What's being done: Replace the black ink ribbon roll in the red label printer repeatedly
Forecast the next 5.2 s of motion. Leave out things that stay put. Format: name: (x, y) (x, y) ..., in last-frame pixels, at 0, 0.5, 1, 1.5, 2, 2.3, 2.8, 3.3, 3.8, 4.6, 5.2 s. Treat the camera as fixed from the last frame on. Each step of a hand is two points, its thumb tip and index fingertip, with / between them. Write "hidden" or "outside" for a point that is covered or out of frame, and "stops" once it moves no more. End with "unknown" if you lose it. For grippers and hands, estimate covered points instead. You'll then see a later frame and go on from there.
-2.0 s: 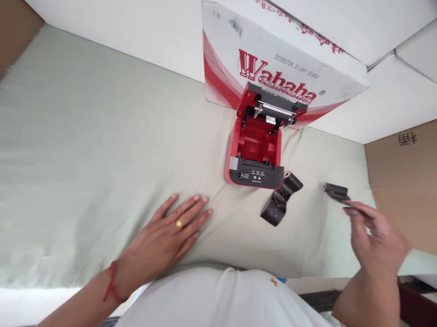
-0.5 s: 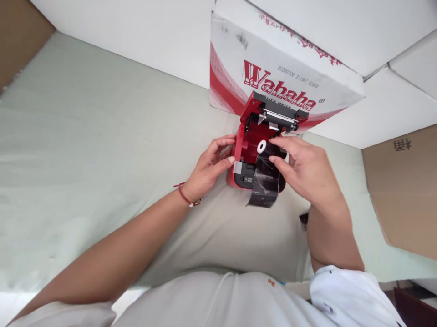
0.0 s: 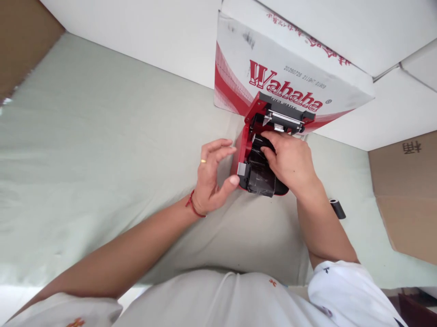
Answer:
red label printer with black lid: (263, 147) (267, 149) (265, 155) (263, 155) (263, 156) (264, 155) (263, 154) (262, 155) (263, 157) (264, 149) (266, 149)
black ink ribbon roll: (260, 159) (261, 159) (262, 167) (262, 179) (263, 179) (263, 177) (263, 177) (263, 177) (263, 177) (263, 177) (262, 156)
left hand: (239, 180)/(241, 153) (251, 209)/(262, 196) (248, 204)/(260, 197) (245, 198)/(255, 194) (245, 200)/(255, 198) (237, 180)/(239, 172) (239, 171)/(231, 139) (242, 170)/(235, 136) (243, 169)/(235, 141) (244, 168)/(237, 146) (241, 159)/(236, 148)
right hand: (265, 146)/(258, 136) (322, 122)/(319, 100) (298, 145)/(288, 128) (289, 168)/(275, 173) (286, 167)/(279, 177) (279, 179)/(270, 179) (274, 216)/(254, 201) (272, 225)/(251, 212) (270, 233)/(259, 223) (281, 184)/(265, 179) (286, 167)/(271, 161)

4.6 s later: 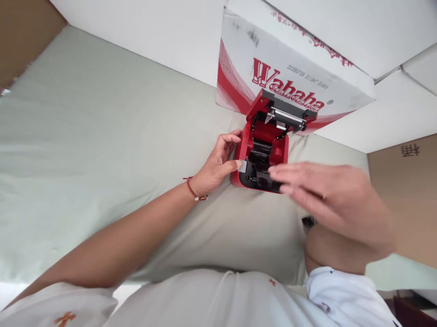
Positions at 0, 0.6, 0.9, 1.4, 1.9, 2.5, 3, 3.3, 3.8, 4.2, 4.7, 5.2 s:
red label printer with black lid: (265, 148) (266, 148) (267, 147) (266, 148) (267, 148) (266, 145) (263, 146) (266, 147) (267, 147) (264, 148) (264, 154) (262, 157)
black ink ribbon roll: (261, 158) (263, 155) (292, 176) (290, 218) stops
black ink ribbon roll: (309, 222) (309, 222) (309, 222) (309, 222) (326, 215) (278, 170) (259, 158) (258, 158) (259, 158) (260, 158) (264, 178) (261, 176)
left hand: (244, 166)/(238, 145) (242, 157)/(237, 146) (241, 154)/(236, 146) (236, 150)/(235, 144) (242, 161)/(239, 142) (243, 158)/(238, 144) (243, 159)/(238, 144) (241, 167)/(237, 150) (256, 200)/(276, 198) (258, 194)/(280, 195) (258, 195)/(278, 197) (245, 167)/(243, 136)
right hand: (282, 182)/(266, 177) (287, 165)/(272, 160) (429, 160)/(404, 165) (324, 232)/(315, 222) (328, 208)/(330, 205) (280, 165)/(275, 151) (265, 147)/(260, 133) (275, 194)/(264, 187) (299, 177)/(292, 159) (302, 132)/(294, 112) (277, 177)/(268, 161) (274, 196)/(267, 181)

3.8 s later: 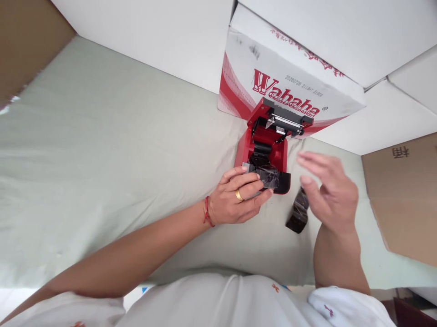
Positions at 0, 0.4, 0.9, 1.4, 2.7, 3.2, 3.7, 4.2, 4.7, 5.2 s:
red label printer with black lid: (268, 150) (266, 151) (265, 157) (264, 159) (267, 154) stops
black ink ribbon roll: (262, 160) (262, 160) (265, 180) (263, 177) (263, 177) (264, 163) (261, 162) (263, 155) (268, 154) (289, 225)
left hand: (258, 201)/(277, 198) (260, 195)/(281, 195) (259, 196)/(279, 198) (248, 169)/(245, 140) stops
right hand: (299, 178)/(292, 161) (301, 136)/(293, 117) (278, 178)/(269, 163) (275, 197)/(269, 182) (278, 159)/(271, 155) (269, 160)/(264, 152) (305, 160)/(296, 158) (272, 155)/(264, 149) (272, 157)/(267, 148) (296, 221)/(292, 213)

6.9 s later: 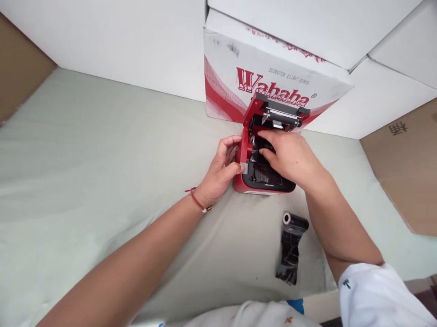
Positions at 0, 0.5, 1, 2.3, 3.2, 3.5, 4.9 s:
black ink ribbon roll: (262, 156) (268, 158) (266, 157) (267, 175) (268, 176) (268, 175) hidden
left hand: (246, 168)/(242, 140) (257, 190)/(264, 166) (255, 190)/(272, 184) (241, 167)/(254, 152) (245, 166)/(233, 128) (247, 167)/(229, 125) (248, 163)/(242, 136)
right hand: (266, 148)/(256, 140) (300, 188)/(276, 190) (309, 118)/(309, 90) (287, 169)/(291, 187) (286, 182)/(278, 177) (284, 178)/(276, 180) unknown

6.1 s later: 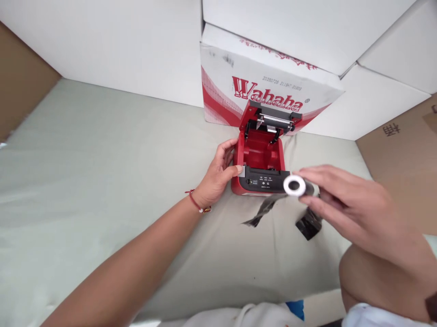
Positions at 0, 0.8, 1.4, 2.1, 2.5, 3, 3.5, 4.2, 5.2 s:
red label printer with black lid: (263, 153) (262, 152) (264, 151) (261, 152) (261, 152) (261, 152) (264, 151) (259, 160) (262, 162)
black ink ribbon roll: (295, 189) (258, 153) (258, 151) (258, 150) (258, 154) (256, 161) (260, 162) (263, 177) (265, 179)
left hand: (244, 167)/(240, 141) (245, 167)/(240, 141) (244, 167)/(240, 141) (244, 167)/(240, 141) (245, 168)/(241, 142) (241, 164)/(239, 144) (260, 199)/(276, 194) (258, 196)/(272, 197) (245, 170)/(237, 140)
right hand: (306, 194)/(286, 180) (267, 154)/(258, 145) (272, 149)/(263, 145) (265, 152)/(263, 143) (265, 152)/(260, 146) (270, 202)/(262, 176) (281, 206)/(270, 192) (284, 155)/(270, 145) (273, 202)/(268, 189)

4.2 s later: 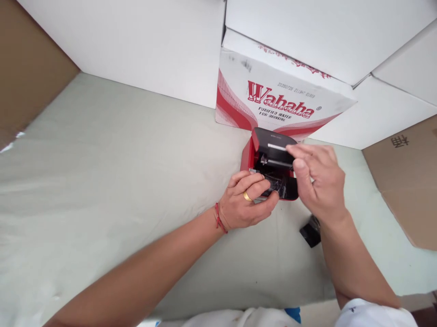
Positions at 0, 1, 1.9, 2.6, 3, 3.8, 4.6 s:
black ink ribbon roll: (311, 231) (311, 231) (311, 231) (311, 231) (311, 231) (326, 220) hidden
black ink ribbon roll: (272, 182) (275, 184) (271, 170) (331, 191) (299, 209) stops
left hand: (266, 200)/(280, 202) (255, 173)/(247, 143) (255, 172)/(247, 142) (254, 173)/(247, 147) stops
right hand: (297, 162)/(282, 151) (280, 208)/(278, 194) (275, 159)/(269, 154) (334, 188)/(329, 181) (345, 194)/(339, 192) (326, 193)/(322, 193) unknown

